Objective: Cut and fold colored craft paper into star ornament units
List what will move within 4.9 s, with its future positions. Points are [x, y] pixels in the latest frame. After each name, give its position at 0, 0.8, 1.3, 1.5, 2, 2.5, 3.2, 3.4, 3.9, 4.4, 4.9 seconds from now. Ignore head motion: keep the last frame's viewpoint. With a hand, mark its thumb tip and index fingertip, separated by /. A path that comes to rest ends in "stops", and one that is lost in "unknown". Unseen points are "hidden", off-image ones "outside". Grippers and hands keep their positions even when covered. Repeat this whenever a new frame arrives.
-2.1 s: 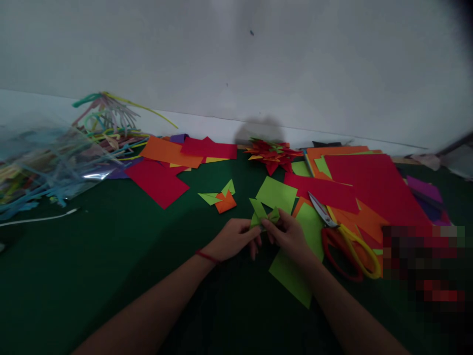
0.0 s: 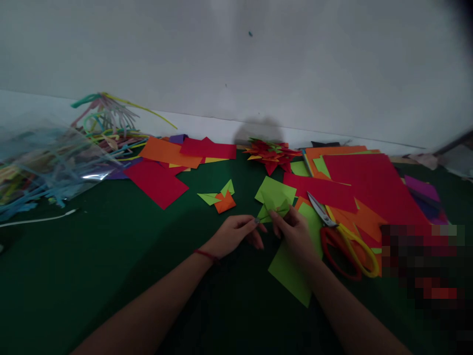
folded green paper unit: [273, 207] [273, 207] [270, 205] [264, 213] [260, 215] [261, 215] [258, 222] [257, 219] [262, 215] [263, 213] [258, 222]
left hand: [259, 220]/[266, 232] [260, 222]/[267, 230] [262, 226]/[267, 232] [266, 229]/[268, 231] [263, 232]/[266, 235] [265, 229]/[267, 233] [258, 219]/[259, 220] [256, 217]/[257, 217] [245, 204]/[254, 209] [241, 202]/[252, 217] [259, 221]/[255, 217]
right hand: [271, 214]/[274, 217] [272, 212]/[278, 221] [271, 213]/[280, 222] [268, 217]/[274, 224] [262, 222]/[266, 225] [263, 221]/[267, 224] [263, 220]/[265, 226] [264, 220]/[265, 221] [274, 213]/[271, 214] [275, 213]/[273, 202] [267, 218]/[269, 202]

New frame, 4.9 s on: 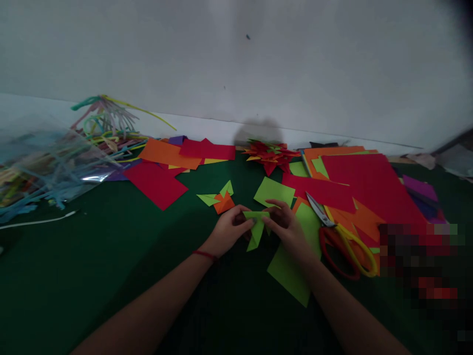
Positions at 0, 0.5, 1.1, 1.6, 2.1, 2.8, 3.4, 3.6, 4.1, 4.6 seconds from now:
folded green paper unit: [257, 223] [258, 223] [253, 216] [253, 217] [257, 214] [258, 213] [259, 213] [261, 212] stops
left hand: [257, 221]/[254, 218] [256, 217]/[257, 219] [251, 213]/[249, 213] [251, 213]/[252, 215] [255, 217]/[256, 218] [258, 223]/[259, 218] [257, 223]/[257, 216] [255, 219]/[255, 214] [255, 220]/[260, 223] [254, 228]/[252, 235]
right hand: [266, 218]/[267, 202] [274, 215]/[267, 210] [264, 225]/[253, 223] [264, 227]/[252, 222] [261, 223]/[265, 221] [262, 220]/[267, 219] [265, 216]/[272, 215] [268, 215]/[274, 215] [271, 212]/[275, 209] [271, 213]/[272, 210]

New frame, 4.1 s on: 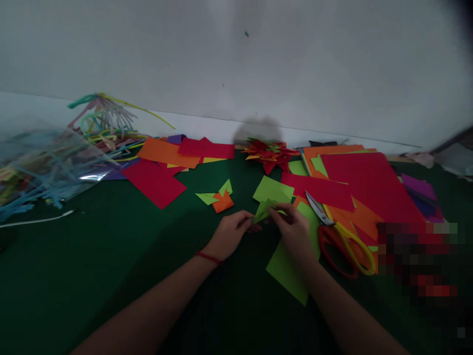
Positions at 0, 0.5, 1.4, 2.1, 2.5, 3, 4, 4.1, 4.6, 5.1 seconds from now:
folded green paper unit: [264, 210] [263, 212] [258, 213] [259, 211] [259, 213] [256, 216] [262, 215] [262, 215] [268, 211] [272, 209]
left hand: [254, 219]/[259, 222] [253, 227]/[251, 233] [258, 223]/[253, 228] [256, 222]/[256, 234] [256, 223]/[259, 234] [258, 226]/[254, 230] [258, 224]/[257, 233] [259, 224]/[257, 233] [259, 226]/[261, 223] [256, 217]/[260, 227]
right hand: [270, 210]/[273, 207] [270, 212]/[271, 209] [264, 217]/[267, 216] [266, 215]/[270, 216] [266, 215]/[269, 215] [262, 217]/[266, 219] [259, 220]/[263, 224] [260, 220]/[265, 225] [269, 214]/[275, 219] [271, 212]/[277, 214]

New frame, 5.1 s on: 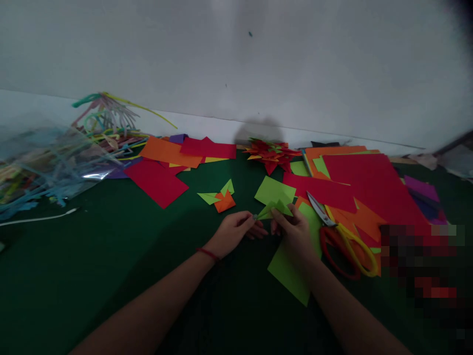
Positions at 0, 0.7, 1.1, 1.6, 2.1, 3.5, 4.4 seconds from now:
folded green paper unit: [274, 209] [271, 211] [271, 211] [272, 210] [269, 214] [269, 221] [274, 214]
left hand: [258, 217]/[262, 227] [263, 224]/[261, 227] [260, 220]/[262, 228] [258, 220]/[265, 216] [263, 225]/[262, 231] [236, 202]/[239, 203] [224, 199]/[223, 203]
right hand: [273, 213]/[279, 215] [271, 215]/[275, 218] [270, 214]/[276, 219] [273, 213]/[275, 215] [266, 218]/[270, 221] [274, 216]/[274, 221] [273, 212]/[277, 214]

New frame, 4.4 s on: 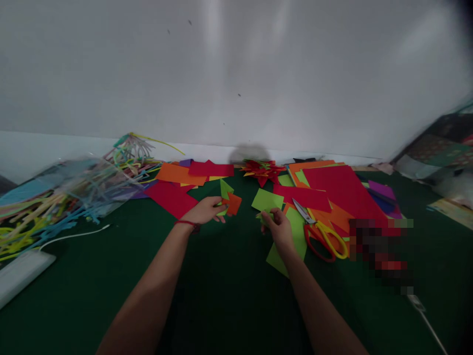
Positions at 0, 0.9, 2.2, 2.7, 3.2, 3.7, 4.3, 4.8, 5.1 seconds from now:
folded green paper unit: [266, 215] [268, 220] [260, 228] [258, 232] [258, 231] [263, 222] [260, 213] [265, 217] [267, 218]
orange and green partial paper star: [229, 202] [245, 223] [246, 228] [245, 228] [245, 229] [250, 212] [243, 206] [248, 213] [249, 212]
left hand: [229, 207]/[228, 211] [245, 226]/[245, 233] [245, 228]/[243, 234] [245, 228]/[243, 235] [245, 230]/[243, 236] [232, 188]/[233, 180] [247, 204]/[247, 206] [251, 212]/[253, 211] [253, 211]/[254, 211]
right hand: [265, 213]/[268, 215] [261, 221]/[264, 219] [259, 226]/[254, 231] [254, 232]/[255, 239] [252, 234]/[255, 241] [260, 223]/[256, 220] [259, 225]/[255, 207] [260, 222]/[262, 225] [264, 219]/[263, 218]

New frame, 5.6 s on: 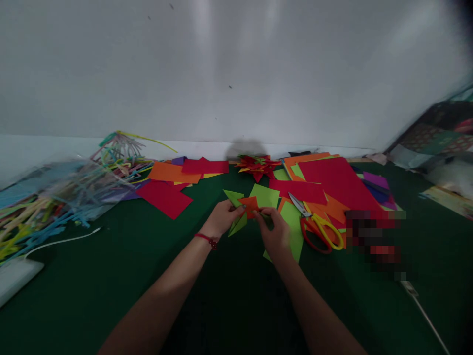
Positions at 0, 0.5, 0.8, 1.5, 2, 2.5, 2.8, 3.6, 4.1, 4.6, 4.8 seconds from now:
orange and green partial paper star: [245, 208] [247, 209] [246, 210] [247, 209] [247, 209] [246, 209] [246, 210] [253, 203] stops
right hand: [258, 214]/[259, 216] [259, 214]/[259, 214] [258, 214]/[257, 213] [256, 216]/[257, 216] [258, 213]/[262, 218] [256, 214]/[257, 215] [257, 214]/[258, 217] [261, 212]/[261, 214] [261, 211]/[268, 212] [260, 211]/[256, 210] [258, 213]/[255, 213]

